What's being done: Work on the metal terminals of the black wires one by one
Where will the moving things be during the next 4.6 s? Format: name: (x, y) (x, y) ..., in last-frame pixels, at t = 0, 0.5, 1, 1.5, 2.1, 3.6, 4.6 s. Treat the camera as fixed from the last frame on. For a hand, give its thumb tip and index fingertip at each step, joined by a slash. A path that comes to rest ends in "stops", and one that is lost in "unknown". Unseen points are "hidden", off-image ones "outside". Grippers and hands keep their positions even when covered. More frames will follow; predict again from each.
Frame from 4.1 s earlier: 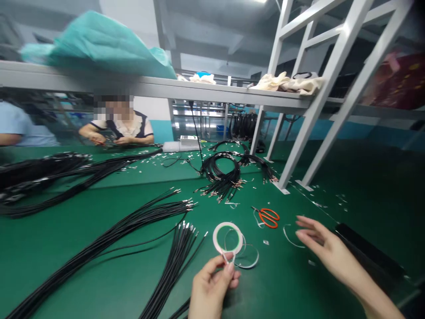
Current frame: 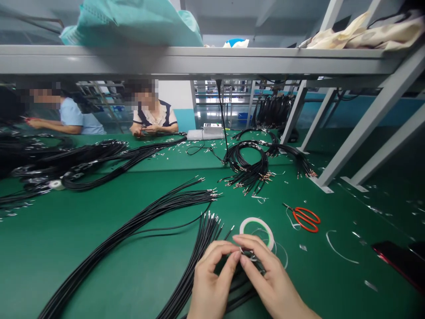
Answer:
black wire with metal terminal: hidden (242, 266) (225, 241) (237, 248) (238, 245) (239, 242) (241, 251)
thin strip of white-backed copper foil tape: (251, 256) (255, 237) (246, 246) (257, 256) (251, 247) (256, 249) (263, 245)
left hand: (237, 254)/(242, 254) (239, 260)/(244, 261) (239, 269)/(245, 268) (234, 250)/(239, 262) (239, 250)/(239, 263) (235, 252)/(241, 241) (239, 256)/(236, 253)
right hand: (245, 258)/(234, 239) (258, 228)/(253, 231) (244, 237)/(243, 243) (249, 230)/(244, 230) (238, 248)/(240, 230) (248, 243)/(245, 247) (251, 244)/(256, 236)

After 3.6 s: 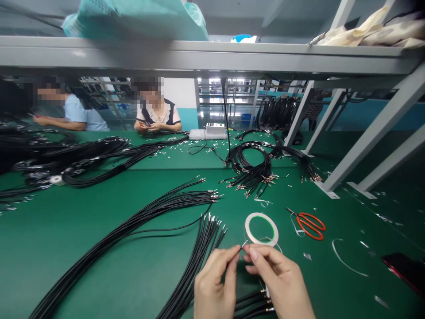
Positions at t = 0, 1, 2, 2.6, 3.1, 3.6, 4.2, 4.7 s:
black wire with metal terminal: (240, 249) (242, 258) (237, 255) (242, 257) (245, 258) stops
thin strip of white-backed copper foil tape: (258, 258) (265, 254) (255, 258) (262, 255) (264, 252) (264, 248) stops
left hand: (236, 260)/(242, 248) (239, 264)/(237, 260) (233, 263)/(234, 253) (235, 268)/(243, 261) (238, 270)/(248, 260) (238, 271)/(250, 260) (240, 271)/(251, 260) (239, 271)/(251, 253)
right hand: (250, 251)/(246, 254) (253, 252)/(258, 243) (256, 258)/(251, 262) (249, 262)/(247, 272) (251, 265)/(247, 272) (249, 260)/(249, 272) (248, 258)/(249, 271) (248, 259)/(245, 268)

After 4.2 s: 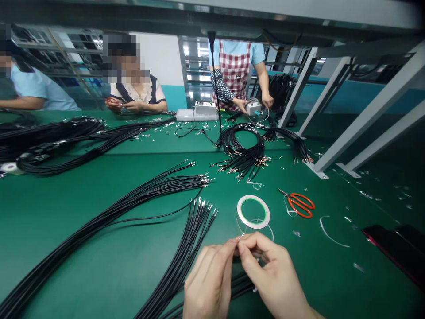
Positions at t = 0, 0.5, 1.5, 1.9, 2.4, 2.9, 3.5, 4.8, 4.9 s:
black wire with metal terminal: (237, 244) (236, 242) (231, 239) (227, 237) (231, 243) (230, 240) (230, 243) stops
thin strip of white-backed copper foil tape: (256, 232) (256, 232) (251, 235) (249, 244) (250, 239) (248, 229) (249, 234) stops
left hand: (229, 257)/(241, 246) (228, 258)/(242, 240) (233, 239)/(235, 236) (230, 240)/(223, 234) (236, 246)/(229, 247) (229, 250)/(226, 231) (231, 251)/(231, 241) (234, 248)/(238, 236) (236, 248)/(238, 237)
right hand: (239, 244)/(238, 258) (238, 245)/(235, 255) (235, 246)/(228, 251) (246, 231)/(242, 226) (233, 237)/(236, 227) (248, 234)/(243, 234) (239, 244)/(234, 254) (237, 240)/(232, 249) (236, 241)/(230, 246)

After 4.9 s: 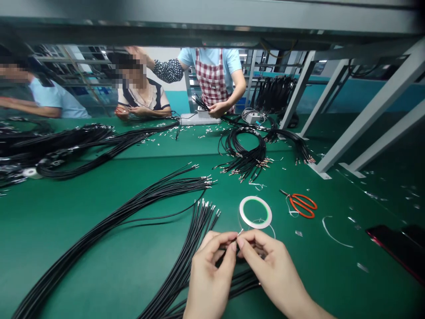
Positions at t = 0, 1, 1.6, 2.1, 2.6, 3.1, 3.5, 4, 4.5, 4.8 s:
black wire with metal terminal: (236, 241) (230, 235) (230, 234) (230, 234) (231, 237) stops
thin strip of white-backed copper foil tape: (252, 231) (247, 239) (247, 242) stops
left hand: (238, 245)/(240, 235) (232, 232)/(232, 235) (233, 237)/(230, 235) (232, 237)/(231, 239) (234, 237)/(234, 247) (232, 237)/(235, 253) (234, 238)/(235, 258) (233, 237)/(233, 249) (233, 236)/(233, 248) (231, 237)/(234, 252)

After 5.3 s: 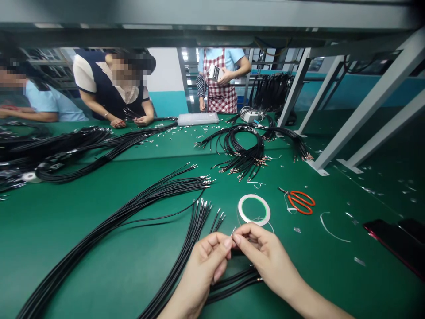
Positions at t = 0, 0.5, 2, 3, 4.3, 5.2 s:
left hand: (233, 238)/(232, 251) (233, 236)/(232, 248) (231, 239)/(235, 242) (232, 238)/(232, 249) stops
right hand: (236, 236)/(234, 242) (236, 236)/(234, 241) (242, 218)/(241, 224) (235, 231)/(243, 222) stops

